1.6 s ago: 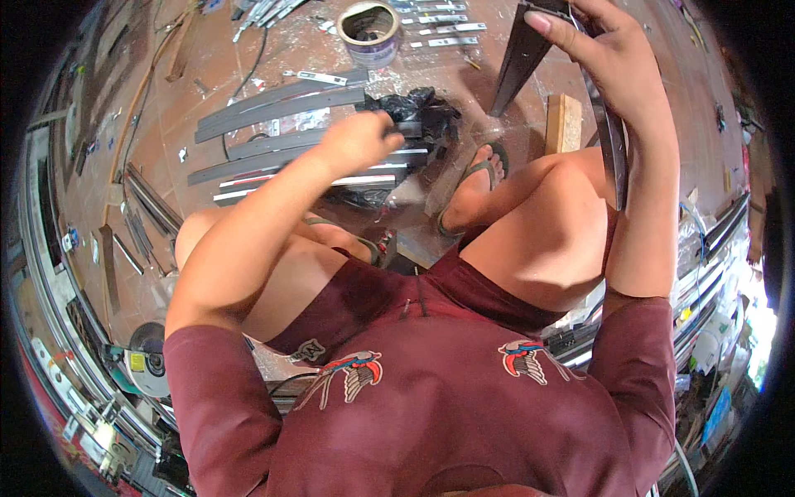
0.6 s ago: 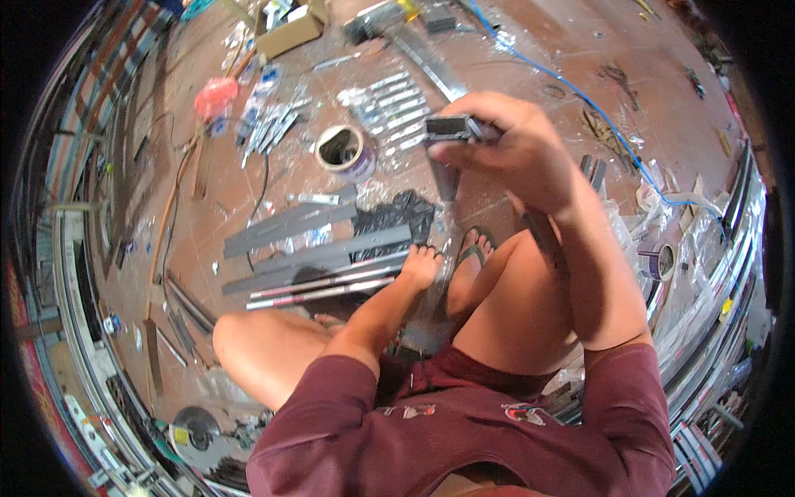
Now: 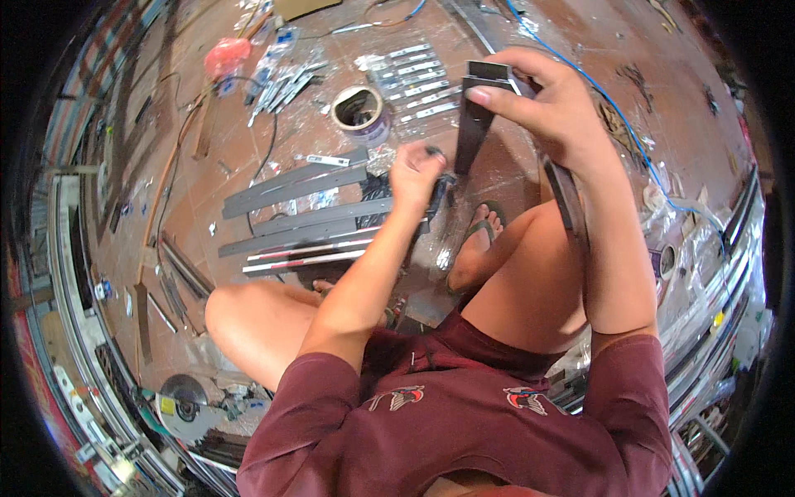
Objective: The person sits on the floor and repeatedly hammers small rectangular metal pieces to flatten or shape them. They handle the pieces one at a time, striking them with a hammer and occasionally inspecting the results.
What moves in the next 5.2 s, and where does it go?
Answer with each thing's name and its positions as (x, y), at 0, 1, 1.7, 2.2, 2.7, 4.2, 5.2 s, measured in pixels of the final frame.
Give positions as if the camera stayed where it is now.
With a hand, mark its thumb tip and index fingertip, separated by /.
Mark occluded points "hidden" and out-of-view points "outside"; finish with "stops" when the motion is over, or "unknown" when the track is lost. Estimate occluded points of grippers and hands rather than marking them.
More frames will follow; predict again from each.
mallet with metal handle: (550, 168) (466, 61) (469, 62) (557, 73) (722, 81) (581, 92) (586, 138)
dark gray aluminum profile: (473, 124) (470, 145) (471, 144) (456, 125) (474, 98) (483, 91) (473, 126)
black plastic end cap: (435, 154) (465, 91) (463, 82) (455, 67) (497, 64) (502, 52) (498, 94)
left hand: (441, 159)/(429, 147) (440, 101)/(449, 80) (444, 105)/(449, 72) (462, 97)/(434, 56) (491, 109)/(476, 84) (491, 107)/(474, 71) (494, 134)/(474, 108)
right hand: (477, 100)/(477, 77) (456, 118)/(456, 93) (459, 114)/(457, 87) (553, 124)/(566, 56) (691, 186)/(720, 78) (613, 186)/(610, 92) (622, 236)/(611, 145)

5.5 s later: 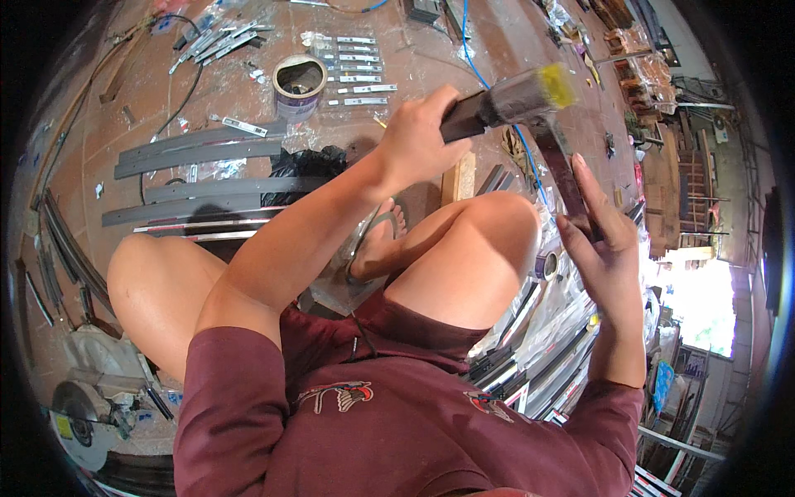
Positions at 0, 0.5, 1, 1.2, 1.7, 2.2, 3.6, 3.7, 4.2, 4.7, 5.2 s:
mallet with metal handle: (553, 149) (649, 154) (661, 170) (584, 160) (628, 158) (634, 157) (592, 136) (652, 155) (635, 128) (615, 95) (508, 133)
dark gray aluminum profile: (452, 124) (469, 130) (393, 150) (388, 152) (459, 128) (424, 101) (390, 131) (394, 135) (399, 134) (398, 130) (382, 70)
black plastic end cap: (487, 108) (504, 117) (504, 112) (499, 114) (493, 107) (469, 85) (446, 66) (457, 72) (460, 73) (461, 72) outside
left hand: (469, 134)/(458, 110) (478, 138)/(469, 107) (479, 138)/(466, 108) (476, 138)/(463, 110) (468, 134)/(462, 107) (460, 123)/(455, 116) (445, 105)/(441, 103) (454, 110)/(447, 107) (457, 108)/(450, 107) (460, 111)/(446, 104) outside/(437, 44)
right hand: (567, 228)/(575, 162) (619, 221)/(664, 168) (619, 224)/(658, 171) (581, 233)/(610, 175) (599, 220)/(642, 170) (597, 195)/(627, 138) (575, 181)/(584, 118) (595, 175)/(614, 114) (595, 182)/(623, 128) (579, 164)/(592, 97) (508, 157)/(511, 123)

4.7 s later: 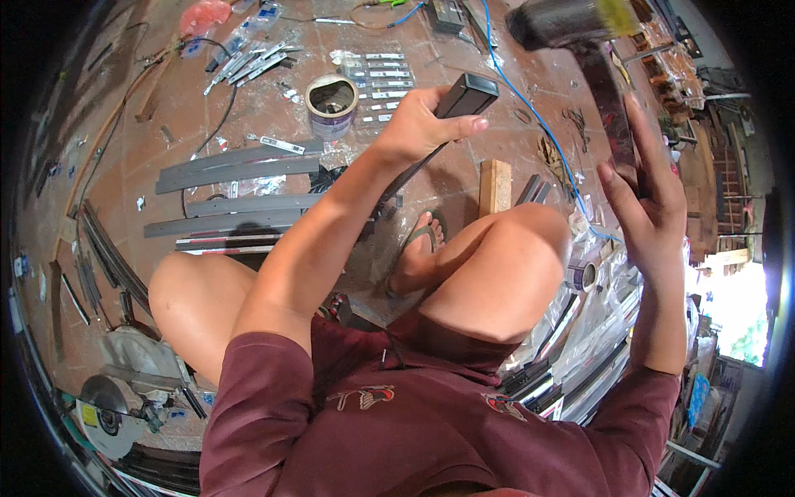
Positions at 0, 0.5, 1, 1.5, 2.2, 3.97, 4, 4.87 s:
mallet with metal handle: (606, 99) (532, 143) (445, 204) stops
dark gray aluminum profile: (429, 147) (398, 94) (324, 130) (412, 95) (408, 158) (539, 211) (539, 211) hidden
black plastic end cap: (481, 86) outside (302, 21) (448, 38) (486, 65) hidden hidden hidden
left hand: (483, 125)/(470, 120) (310, 12)/(444, 66) (253, 28)/(346, 66) (415, 34)/(410, 35) (486, 64)/(485, 47) (350, 158)/(341, 146) (341, 165)/(332, 154) (337, 214)/(338, 197)
right hand: (599, 172)/(603, 101) (540, 167)/(539, 132) (464, 234)/(468, 223) (560, 158)/(560, 138) (408, 179)/(418, 162) (563, 190)/(565, 189) (566, 181)/(567, 178) (403, 222)/(400, 205)

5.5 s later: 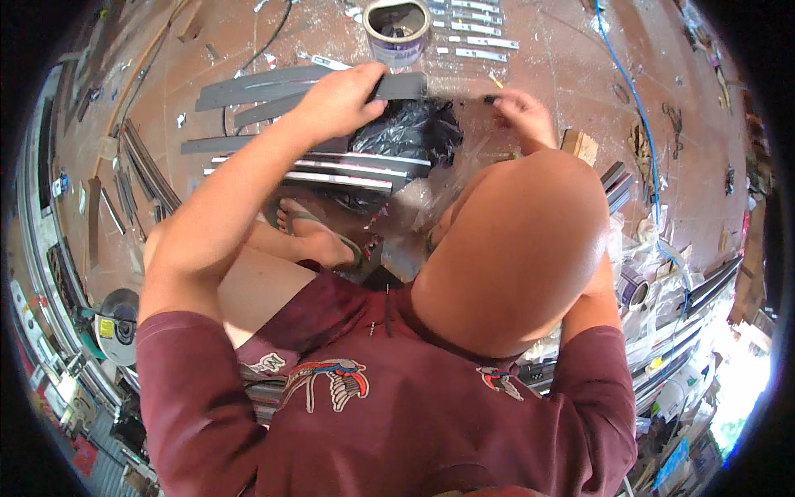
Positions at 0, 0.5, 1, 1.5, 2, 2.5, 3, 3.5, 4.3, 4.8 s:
dark gray aluminum profile: (317, 97) hidden hidden (97, 197) (117, 215) (141, 178) (204, 183) (326, 113) (116, 389) (391, 115)
black plastic end cap: (492, 99) outside outside (432, 13) (372, 47) (316, 30) (300, 24) (327, 10) outside (283, 26)
left hand: (380, 105)/(380, 77) (340, 90)/(270, 9) (377, 77)/(344, 32) (384, 74)/(354, 12) (393, 101)/(370, 42) (387, 79)/(352, 36) (362, 68)/(349, 6) (347, 52)/outside (369, 43)/outside (369, 68)/(344, 39)

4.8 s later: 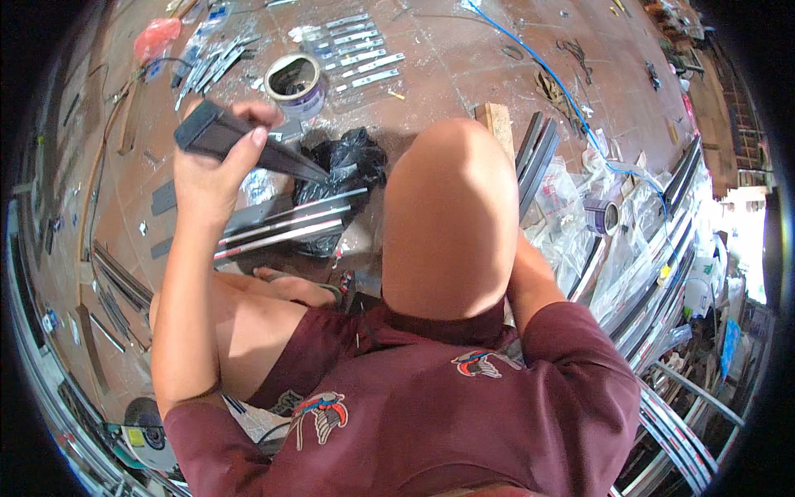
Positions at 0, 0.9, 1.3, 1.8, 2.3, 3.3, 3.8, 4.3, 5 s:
mallet with metal handle: (412, 152) (242, 62) (145, 36) (252, 77) (250, 120) (449, 250) (401, 320) (371, 360) (371, 360)
dark gray aluminum profile: (267, 152) (256, 105) (283, 111) (278, 117) (280, 125) (284, 145) (285, 149) (269, 143) outside
black plastic end cap: (196, 125) (260, 88) (290, 74) (284, 85) (272, 89) (256, 95) (242, 95) (211, 105) outside
left hand: (263, 132)/(240, 119) (285, 95)/(281, 93) (300, 107)/(288, 91) (293, 117)/(274, 98) (298, 127)/(285, 110) (291, 129)/(279, 120) (288, 125)/(279, 120) (271, 148)/(255, 151) (135, 103)/(170, 94)
right hand: (468, 140)/(472, 136) (452, 72)/outside (426, 43)/outside (432, 102)/(381, 13) (412, 147)/(344, 58) (467, 278)/(457, 215) (358, 375)/(325, 370) (400, 85)/(406, 44) outside

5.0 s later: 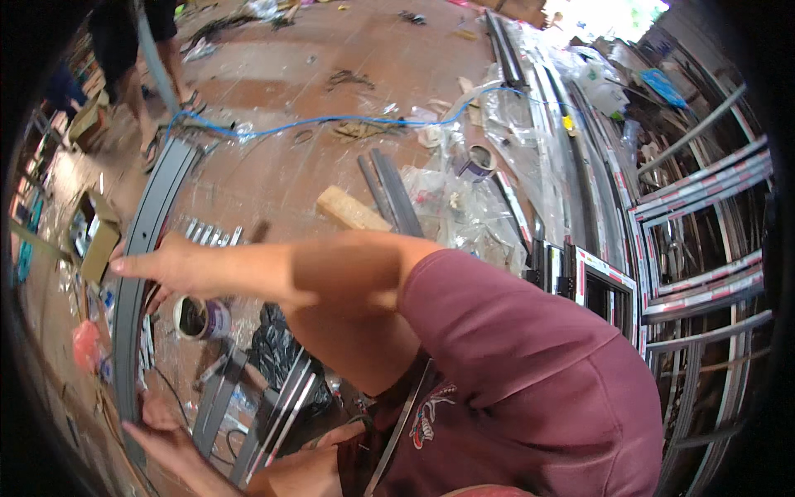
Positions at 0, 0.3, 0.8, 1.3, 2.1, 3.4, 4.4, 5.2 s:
dark gray aluminum profile: (133, 276) (177, 323) (194, 380) (196, 381) (193, 366) (181, 376) (183, 381) (198, 384)
black plastic end cap: hidden hidden hidden hidden (276, 275) (159, 378) (165, 381) (150, 357)
left hand: (120, 411)/(134, 390) (171, 367)/(150, 357) (200, 377)/(175, 369) (215, 374)/(203, 364) (211, 365)/(195, 357) (190, 368)/(173, 348) (192, 370)/(177, 348) (175, 366)/(167, 351)
right hand: (120, 264)/(121, 265) (188, 357)/(181, 339) (204, 313)/(203, 305) (304, 270)/(320, 271) (284, 288)/(268, 281) (171, 386)/(153, 377) (179, 374)/(164, 379) (178, 323)/(202, 344)

